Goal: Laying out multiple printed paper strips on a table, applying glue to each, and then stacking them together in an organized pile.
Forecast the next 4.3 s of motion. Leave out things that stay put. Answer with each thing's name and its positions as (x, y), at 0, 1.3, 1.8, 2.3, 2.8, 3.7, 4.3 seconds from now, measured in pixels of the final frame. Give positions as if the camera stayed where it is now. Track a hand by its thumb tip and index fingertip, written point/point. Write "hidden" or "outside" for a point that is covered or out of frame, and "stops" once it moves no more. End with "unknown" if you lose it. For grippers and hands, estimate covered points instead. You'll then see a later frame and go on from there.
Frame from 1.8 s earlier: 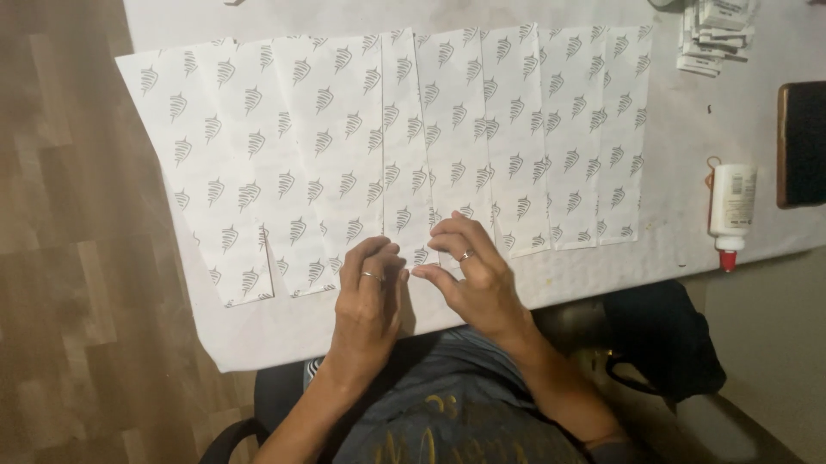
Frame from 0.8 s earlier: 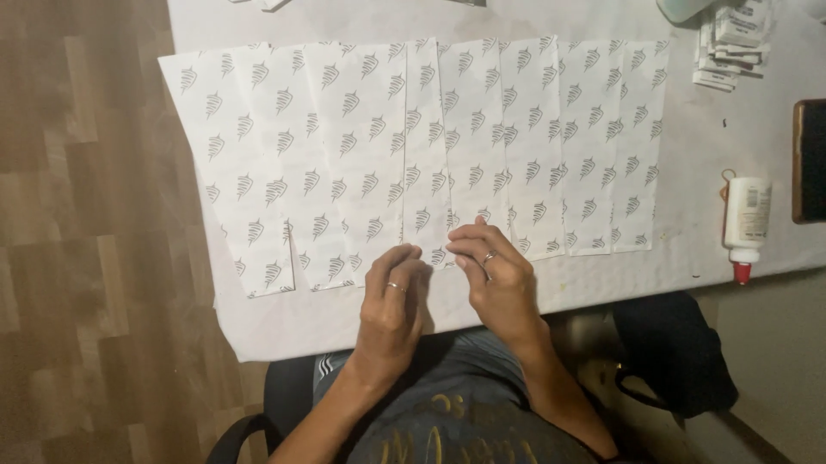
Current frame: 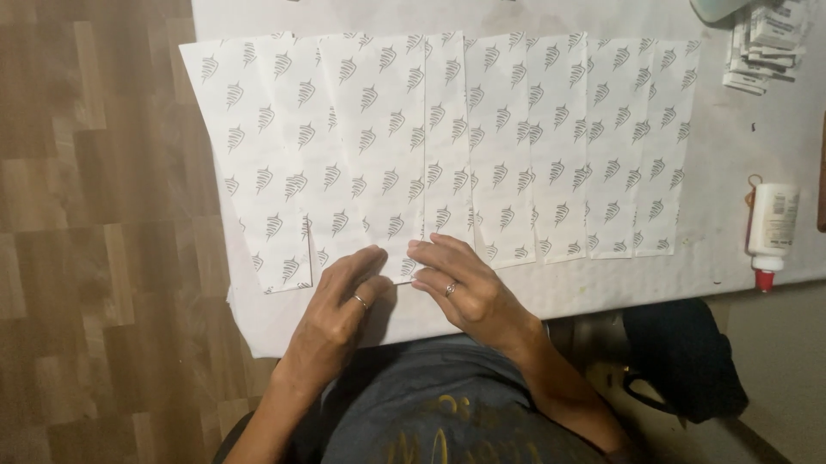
left hand: (382, 292)/(380, 277) (393, 267)/(382, 258) (381, 269)/(380, 263) (388, 274)/(387, 259) (320, 284)/(330, 272) (332, 274)/(324, 275) (323, 271)/(317, 259)
right hand: (415, 280)/(416, 273) (424, 260)/(420, 258) (420, 259)/(418, 259) (417, 262)/(418, 259) (351, 281)/(354, 270) (360, 269)/(369, 272) (361, 268)/(360, 264)

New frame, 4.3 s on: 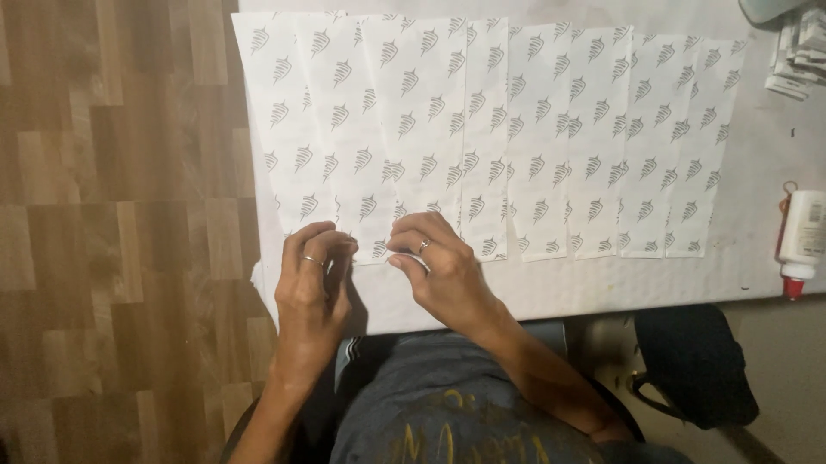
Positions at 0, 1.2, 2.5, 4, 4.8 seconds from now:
left hand: (352, 256)/(348, 244) (309, 285)/(303, 264) (303, 257)/(272, 249) (425, 257)/(411, 247) (421, 254)/(407, 245)
right hand: (390, 255)/(390, 251) (332, 281)/(332, 264) (323, 255)/(326, 255) (430, 257)/(429, 244) (451, 251)/(433, 240)

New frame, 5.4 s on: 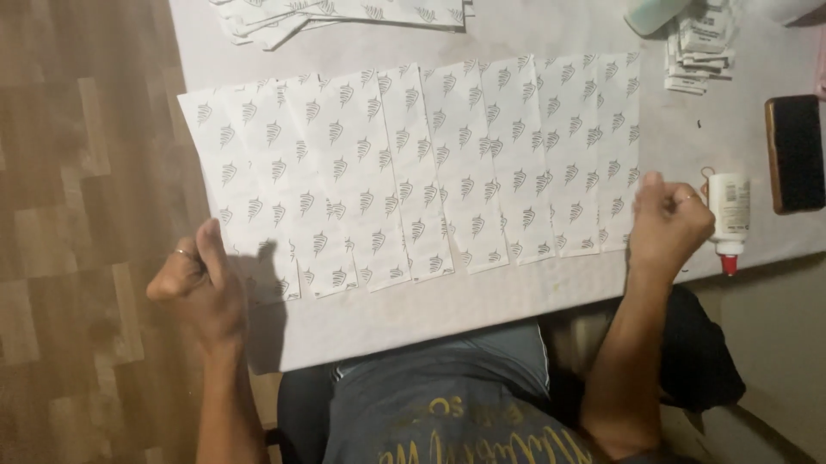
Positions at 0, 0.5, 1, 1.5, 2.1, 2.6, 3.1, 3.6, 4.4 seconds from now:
batch of white leaf-printed paper strips: (423, 175) (395, 186) (387, 186) (353, 180) (338, 183) (325, 192) (346, 167) (364, 197) (441, 204)
left hand: (210, 225)/(214, 278) (326, 201)/(244, 169) (296, 187)/(214, 156) (346, 187)/(276, 157) (315, 185)/(254, 171) (315, 188)/(253, 178) (320, 185)/(275, 176) (347, 219)/(336, 161) (382, 217)/(357, 167)
right hand: (647, 177)/(641, 199) (560, 186)/(591, 177) (534, 174)/(543, 150) (411, 207)/(431, 156) (382, 201)/(388, 155) (357, 187)/(352, 165) (344, 216)/(358, 166) (481, 221)/(467, 212) (538, 222)/(573, 167)

